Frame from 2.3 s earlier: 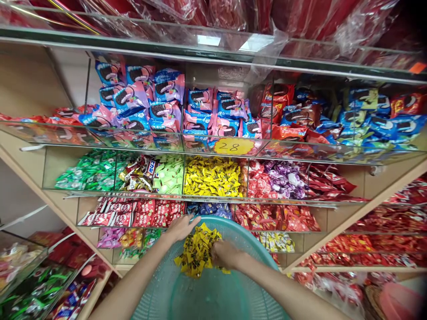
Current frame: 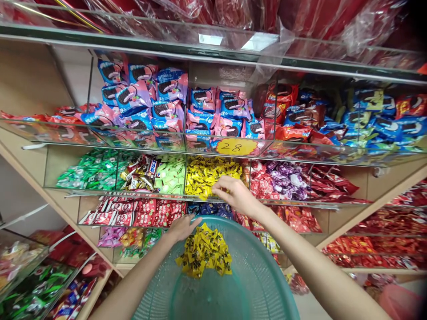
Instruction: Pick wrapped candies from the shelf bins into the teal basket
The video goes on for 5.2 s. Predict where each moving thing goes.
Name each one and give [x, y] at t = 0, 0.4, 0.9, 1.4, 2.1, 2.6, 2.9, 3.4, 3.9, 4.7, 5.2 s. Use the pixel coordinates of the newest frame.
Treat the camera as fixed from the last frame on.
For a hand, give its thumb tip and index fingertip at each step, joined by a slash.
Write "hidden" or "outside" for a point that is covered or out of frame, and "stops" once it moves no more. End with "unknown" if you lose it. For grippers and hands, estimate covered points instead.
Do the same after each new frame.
teal plastic basket: [213, 283] [213, 283] [214, 281] [214, 277] [214, 273] [211, 277] [211, 283] [205, 299] [196, 300] [206, 287] [207, 286]
yellow wrapped candy: hidden hidden hidden hidden hidden [215, 188] [216, 235] hidden hidden hidden hidden
left hand: [201, 218]/[196, 218] [201, 218]/[196, 216] [201, 219]/[196, 216] [201, 218]/[196, 217] [201, 219]/[196, 217] [201, 218]/[196, 216] [199, 215]/[194, 226] [194, 226]/[190, 231] [189, 229]/[188, 231] [196, 229]/[194, 226] [195, 232]/[194, 226]
right hand: [212, 191]/[212, 194] [228, 245]/[225, 247] [228, 246]/[225, 245] [219, 221]/[223, 223] [205, 177]/[209, 179] [210, 189]/[212, 195] [218, 245]/[221, 246] [222, 272]/[222, 267] [216, 274]/[212, 273] [217, 262]/[219, 263] [216, 263]/[218, 264]

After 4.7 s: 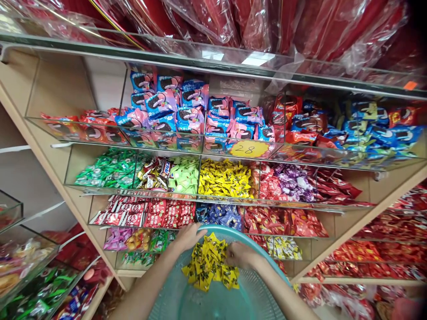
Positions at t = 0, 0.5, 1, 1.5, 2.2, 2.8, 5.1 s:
teal plastic basket: [219, 288] [219, 288] [219, 289] [220, 290] [226, 290] [227, 291] [224, 296]
right hand: [228, 263]/[231, 264] [228, 264]/[230, 265] [227, 265]/[229, 266] [226, 260]/[228, 260] [224, 193]/[225, 196] [222, 181]/[223, 180] [221, 278]/[220, 285]

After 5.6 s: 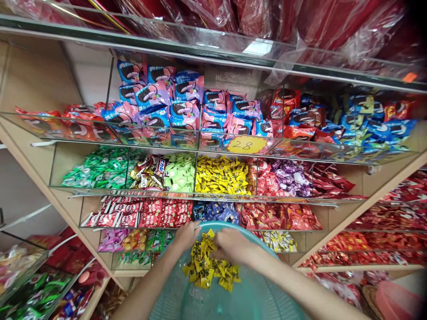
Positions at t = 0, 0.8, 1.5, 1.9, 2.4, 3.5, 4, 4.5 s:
yellow wrapped candy: hidden [225, 179] [220, 192] [224, 248] hidden hidden hidden hidden
yellow wrapped candy: hidden hidden hidden hidden hidden hidden [210, 176] [204, 234]

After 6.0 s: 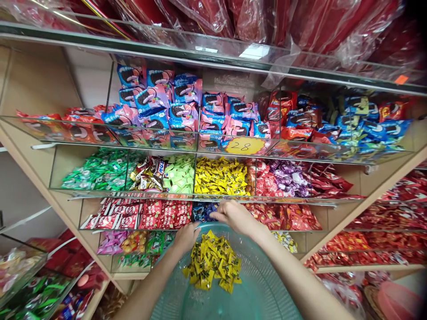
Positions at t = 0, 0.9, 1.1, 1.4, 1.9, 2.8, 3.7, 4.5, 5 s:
teal plastic basket: [224, 288] [229, 288] [228, 289] [226, 292] [220, 297] [216, 290] [219, 284] [220, 293] [215, 291]
yellow wrapped candy: hidden hidden hidden [214, 178] [212, 226] hidden hidden hidden hidden
yellow wrapped candy: hidden hidden hidden hidden hidden hidden [234, 187] [214, 218] [217, 245]
right hand: [212, 214]/[220, 221] [211, 183]/[210, 185] [211, 182]/[211, 185] [213, 177]/[213, 180] [218, 219]/[216, 222] [213, 264]/[211, 269] [235, 189]/[232, 190] [218, 220]/[220, 221] [220, 256]/[221, 254]

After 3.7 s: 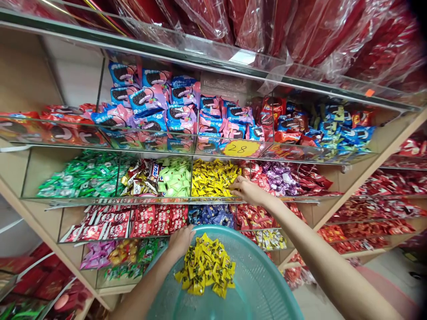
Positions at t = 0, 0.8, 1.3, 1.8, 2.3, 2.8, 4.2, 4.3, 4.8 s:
teal plastic basket: [218, 289] [219, 298] [214, 296] [215, 288] [218, 286] [219, 286] [211, 293] stops
yellow wrapped candy: [230, 189] [213, 222] [214, 248] hidden hidden hidden hidden hidden hidden
yellow wrapped candy: hidden hidden hidden hidden hidden [223, 187] [207, 235] [206, 240] hidden
right hand: [231, 191]/[228, 192] [217, 223]/[219, 224] [218, 259]/[219, 257] [221, 243]/[222, 244] [222, 188]/[223, 186] [224, 190]/[222, 186] [207, 243]/[210, 240] [208, 249]/[210, 247] [210, 259]/[207, 254]

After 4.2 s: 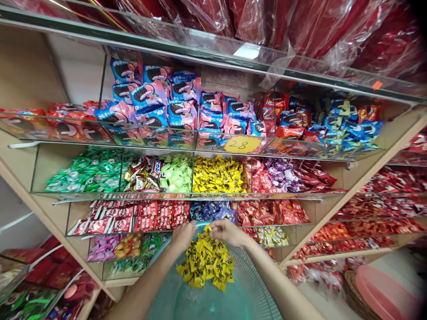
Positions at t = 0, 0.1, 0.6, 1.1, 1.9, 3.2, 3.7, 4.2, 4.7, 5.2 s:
teal plastic basket: [212, 286] [212, 287] [212, 289] [212, 288] [221, 282] [215, 289] [215, 286] [222, 285] [222, 285] [218, 289]
yellow wrapped candy: hidden hidden hidden hidden [220, 180] [215, 236] hidden hidden hidden hidden
yellow wrapped candy: hidden hidden hidden hidden hidden hidden hidden hidden [219, 187] [215, 227]
right hand: [208, 237]/[211, 235] [209, 244]/[211, 242] [211, 253]/[208, 249] [213, 244]/[210, 242] [222, 184]/[219, 182] [222, 235]/[219, 238] [219, 233]/[216, 233] [221, 189]/[220, 191] [220, 185]/[220, 189] [222, 217]/[221, 222]

